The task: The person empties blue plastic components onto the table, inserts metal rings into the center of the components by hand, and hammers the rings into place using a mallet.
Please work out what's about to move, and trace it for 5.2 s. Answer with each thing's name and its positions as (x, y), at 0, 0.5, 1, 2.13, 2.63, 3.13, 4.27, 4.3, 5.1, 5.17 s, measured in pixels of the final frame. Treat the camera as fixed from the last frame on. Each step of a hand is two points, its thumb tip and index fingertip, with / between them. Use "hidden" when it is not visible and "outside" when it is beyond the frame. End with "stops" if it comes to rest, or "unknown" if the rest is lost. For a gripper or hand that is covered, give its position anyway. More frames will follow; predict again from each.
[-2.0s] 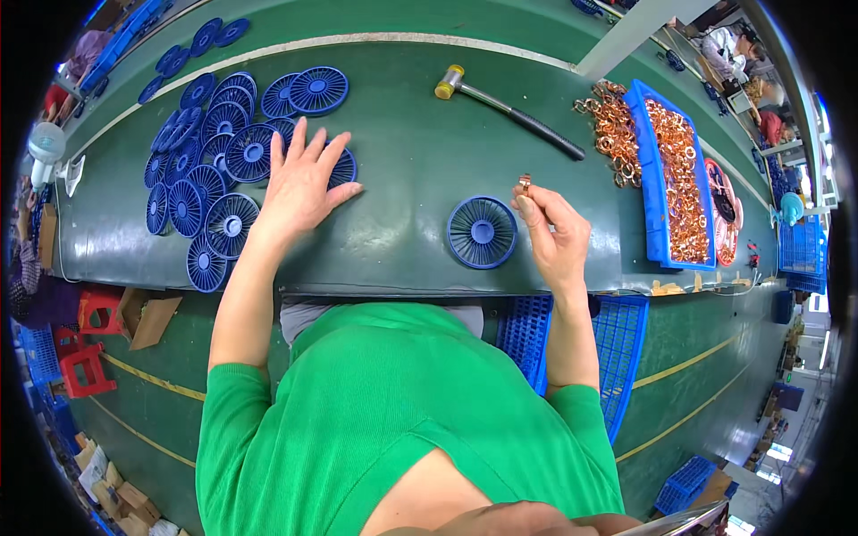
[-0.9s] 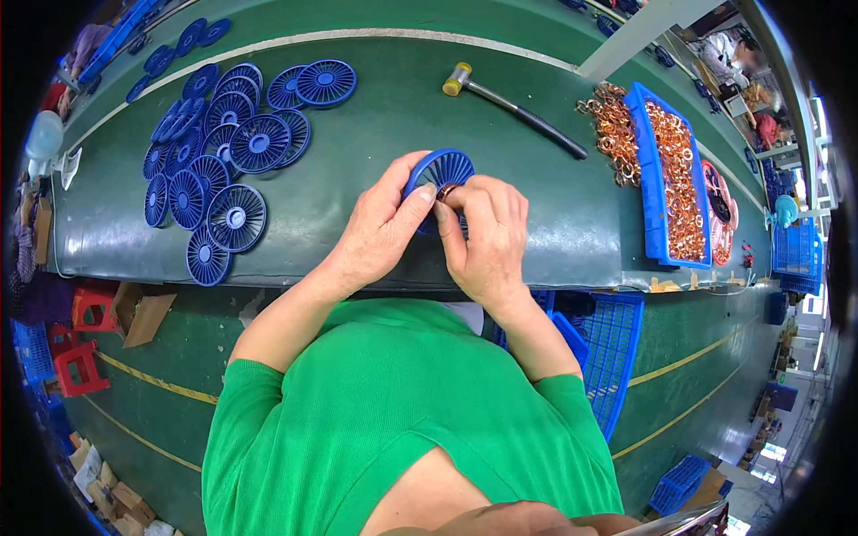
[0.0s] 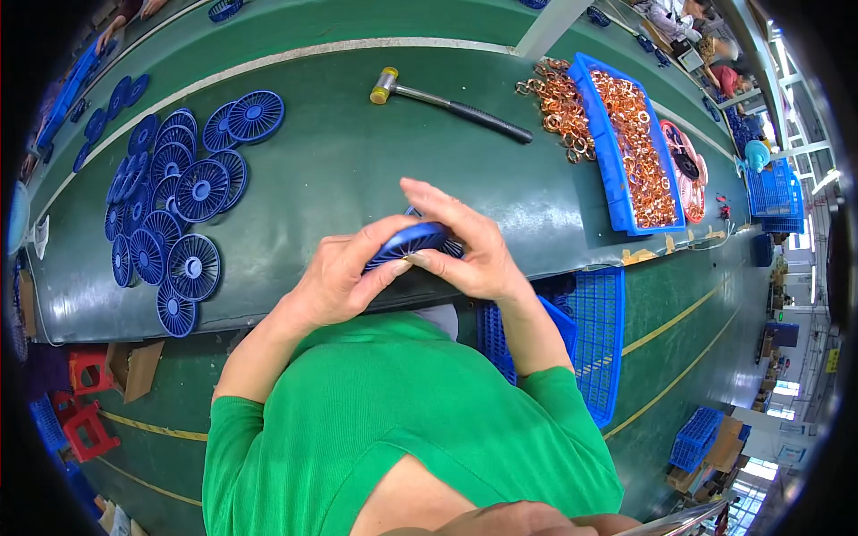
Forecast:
blue plastic grille: (409, 247) (365, 209) stops
blue plastic grille: (255, 115) (255, 115) (256, 119) (406, 198) (406, 200) (409, 239) (367, 178) stops
blue plastic grille: (193, 268) (193, 268) (193, 268) (193, 268) (193, 268) (193, 268) (186, 272) (187, 275) (123, 265) (115, 264)
copper metal ring: hidden (554, 163) (536, 163) (472, 200) (416, 203) (425, 252) hidden hidden hidden hidden
left hand: (400, 264)/(412, 218) (376, 212)/(370, 164) (270, 120)/(246, 82) (376, 186)/(384, 183) (395, 219)/(387, 196) (416, 249)/(409, 196) (238, 271)/(199, 245) (236, 275)/(198, 251) (166, 278)/(136, 255) (156, 275)/(127, 255)
right hand: (418, 251)/(413, 192) (558, 165)/(561, 169) (536, 168)/(543, 169) (466, 220)/(478, 215) (413, 217)/(419, 216) (431, 268)/(413, 232) (416, 149)/(423, 95) (376, 162)/(373, 92) (131, 177)/(136, 157) (121, 186)/(127, 166)

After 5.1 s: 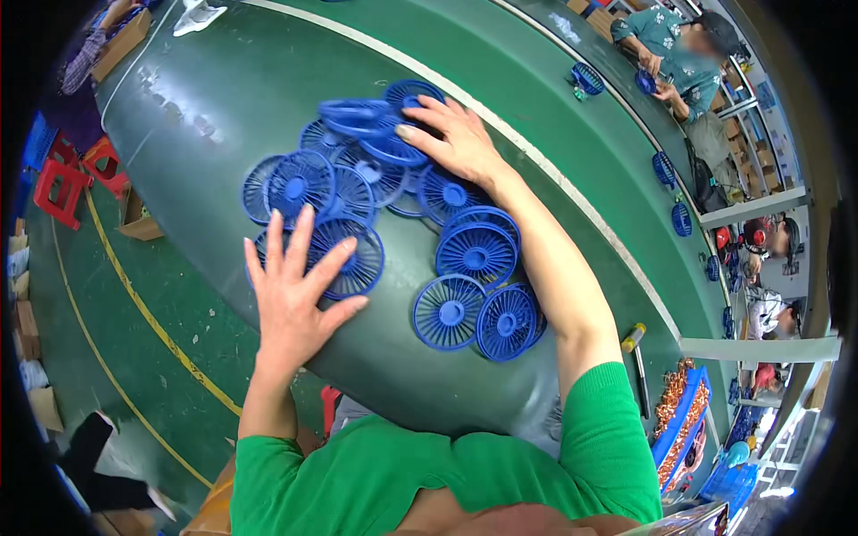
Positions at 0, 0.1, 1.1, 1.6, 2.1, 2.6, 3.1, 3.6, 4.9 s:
blue plastic grille: (545, 250) (545, 250) (545, 250) (545, 250) (545, 250) (536, 238) (582, 320) (590, 436) (562, 434)
blue plastic grille: (507, 323) (507, 323) (507, 323) (507, 323) (445, 279) stops
blue plastic grille: (343, 259) (326, 237) (303, 220) (330, 238) stops
copper metal ring: hidden hidden hidden (645, 432) (632, 423) (632, 425) (632, 458) (593, 446) (566, 443)
left hand: (358, 299)/(348, 242) (345, 280)/(332, 223) (299, 240)/(299, 210) (485, 333)/(526, 309) (445, 296)/(467, 267) (528, 249)/(527, 196) (572, 325)/(574, 308) (588, 434)/(589, 416) (564, 441)/(584, 411)
right hand: (400, 136)/(406, 110) (379, 127)/(387, 104) (592, 534)/(607, 531) (640, 440)/(642, 434) (633, 424)/(628, 428) (631, 427)/(629, 430) (621, 459)/(629, 464) (584, 448)/(591, 456) (586, 445)/(609, 428)

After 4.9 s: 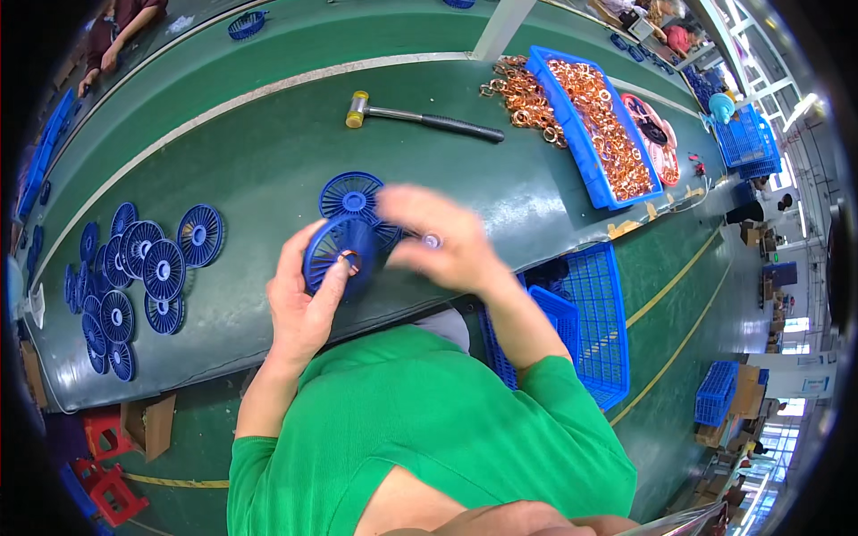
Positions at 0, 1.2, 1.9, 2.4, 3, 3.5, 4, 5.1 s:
blue plastic grille: (341, 257) (319, 234) stops
blue plastic grille: (200, 234) (179, 223) (326, 217) (338, 217) (329, 248) (301, 249) (274, 233) (268, 234)
blue plastic grille: (164, 269) (164, 269) (164, 269) (164, 269) (164, 269) (164, 269) (164, 269) (310, 239)
copper metal ring: hidden (503, 152) (341, 207) (343, 216) (335, 249) (306, 252) hidden hidden
left hand: (340, 262)/(322, 221) (185, 219)/(180, 220) (319, 236)/(312, 217) (329, 234)/(317, 196) (327, 267)/(319, 209) (301, 254)/(280, 220) (294, 247)/(263, 208) (273, 240)/(288, 224)
right hand: (405, 237)/(399, 199) (499, 169)/(504, 161) (343, 227)/(345, 219) (347, 231)/(352, 226) (345, 270)/(337, 231) (459, 166)/(462, 140) (540, 152)/(550, 159) (339, 264)/(334, 257)

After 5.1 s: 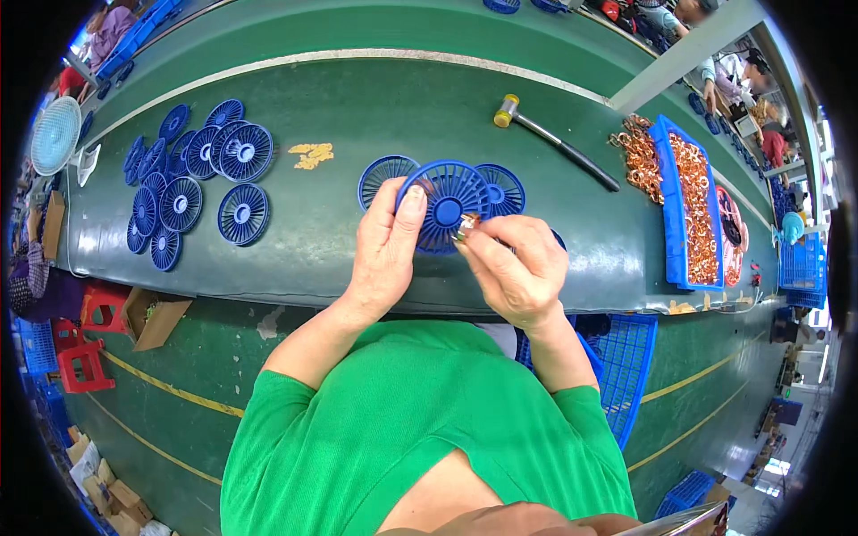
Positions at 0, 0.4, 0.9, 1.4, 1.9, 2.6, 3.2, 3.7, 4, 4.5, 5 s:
yellow-headed mallet: (559, 143) (559, 143) (559, 143) (559, 143) (559, 143) (559, 143) (570, 159) (608, 283) (595, 270) (609, 262) (610, 249)
blue plastic grille: (546, 256) (546, 256) (546, 256) (546, 256) hidden hidden (546, 250) (575, 226) (577, 223) (593, 169) (593, 169)
blue plastic grille: (495, 193) (495, 193) (495, 193) (495, 193) (495, 193) (495, 193) (495, 193) (495, 193) (495, 193) (527, 191) (537, 205)
blue plastic grille: (445, 208) (449, 207) (433, 229) (425, 282) (417, 338) (299, 193) stops
copper metal ring: (468, 225) (457, 213) (441, 236) (430, 303) (417, 346) hidden hidden hidden hidden hidden hidden
left hand: (415, 192)/(429, 185) (432, 222)/(424, 184) (432, 221)/(431, 180) (419, 301)/(406, 237) (399, 346)/(379, 326) (311, 210)/(307, 182) (525, 281)/(565, 234) (566, 256)/(586, 179) (566, 254)/(579, 172) (513, 220)/(532, 147) (525, 236)/(548, 169)
right hand: (467, 241)/(473, 234) (454, 234)/(459, 215) (449, 249)/(443, 215) (430, 293)/(431, 230) (472, 395)/(484, 397) (556, 245)/(552, 227) (587, 190)/(595, 185) (620, 315)/(627, 288) (610, 300)/(610, 275) (620, 296)/(616, 277) (620, 279)/(618, 261)

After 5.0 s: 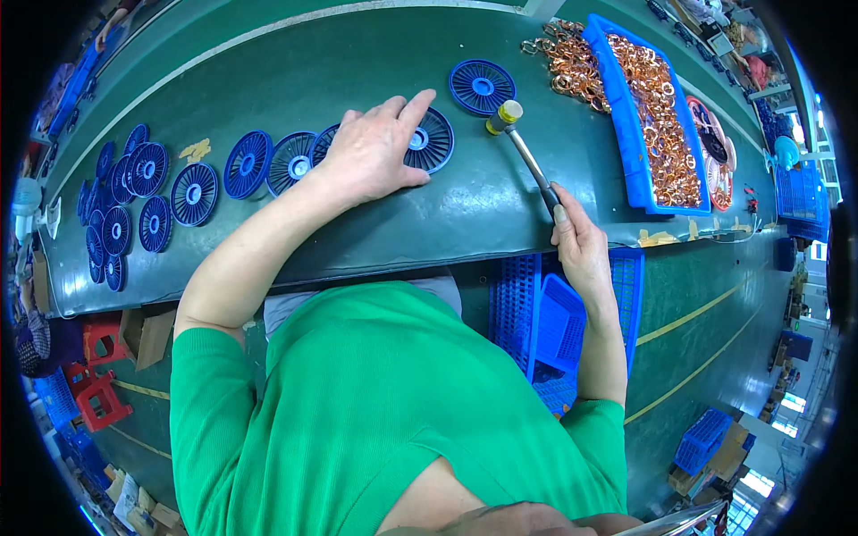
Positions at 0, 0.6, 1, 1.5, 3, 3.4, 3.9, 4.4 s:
yellow-headed mallet: (536, 174) (534, 179) (487, 231) (511, 180) (419, 168) (342, 200) (350, 196) (326, 170)
blue plastic grille: (342, 151) (342, 151) (339, 169) (372, 188) (353, 68) stops
blue plastic grille: (418, 139) (448, 147) (468, 115) stops
blue plastic grille: (248, 163) (248, 163) (248, 163) (248, 163) (263, 190) (266, 194) (257, 168) (257, 168)
blue plastic grille: (194, 194) (194, 194) (194, 194) (194, 194) (194, 194) (194, 194) (200, 192) (214, 205)
left hand: (420, 178)/(431, 95) (452, 183)/(446, 81) (362, 192)/(362, 91) (391, 223)/(384, 115) (296, 210)/(245, 122) (303, 221)/(240, 135) (229, 206)/(171, 151) (241, 220)/(179, 164)
right hand: (558, 210)/(556, 188) (547, 237)/(544, 202) (527, 258)/(517, 228) (540, 241)/(531, 204) (454, 232)/(436, 193) (388, 237)/(361, 202) (381, 225)/(363, 195) (350, 218)/(333, 180)

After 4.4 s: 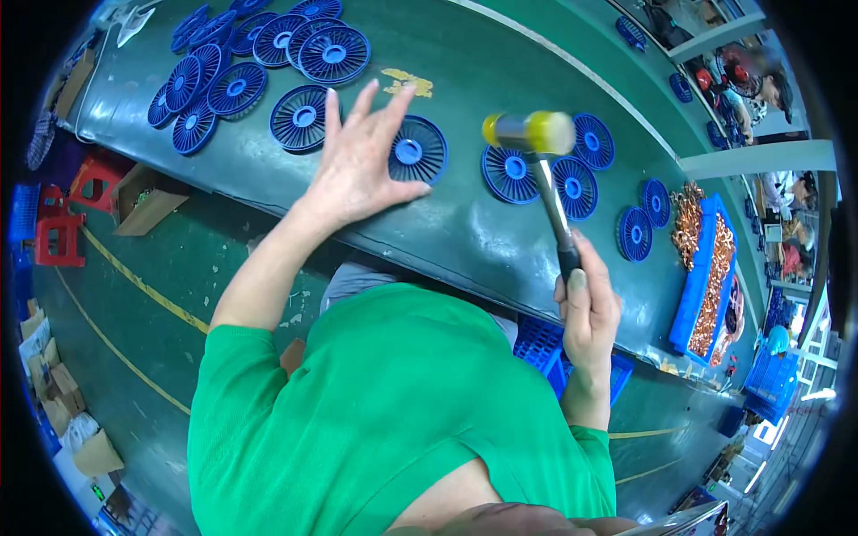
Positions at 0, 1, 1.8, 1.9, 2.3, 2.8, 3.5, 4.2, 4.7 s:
yellow-headed mallet: (554, 214) (442, 237) (461, 167) (465, 175) (614, 236) (613, 163) (659, 166) (645, 205) (652, 202)
blue plastic grille: (635, 233) (635, 233) (635, 233) (635, 233) (635, 233) (635, 182) (516, 13) stops
blue plastic grille: (572, 188) (572, 188) (572, 188) (572, 188) (572, 188) (572, 188) (572, 188) (572, 188) outside
blue plastic grille: (513, 169) (513, 169) (513, 169) (513, 169) (513, 169) (504, 173) (612, 92) stops
blue plastic grille: (409, 151) (447, 137) (447, 137) (447, 137) (447, 137) (445, 126) (566, 190) (580, 69) (575, 51)
blue plastic grille: (304, 118) (304, 117) (343, 150) (345, 145) (295, 134) stops
left hand: (418, 184)/(411, 82) (334, 144)/(282, 66) (365, 182)/(322, 91) (365, 175)/(323, 89) (388, 181)/(390, 105) (515, 215)/(554, 173) (549, 199)/(591, 183) (580, 74)/(601, 63) (526, 39)/(515, 11)
right hand: (568, 272)/(569, 234) (486, 266)/(479, 236) (496, 230)/(488, 189) (498, 232)/(492, 191) (595, 258)/(614, 264) (617, 188)/(633, 190) (655, 190)/(666, 204) (660, 218)/(669, 219) (663, 207)/(666, 211)

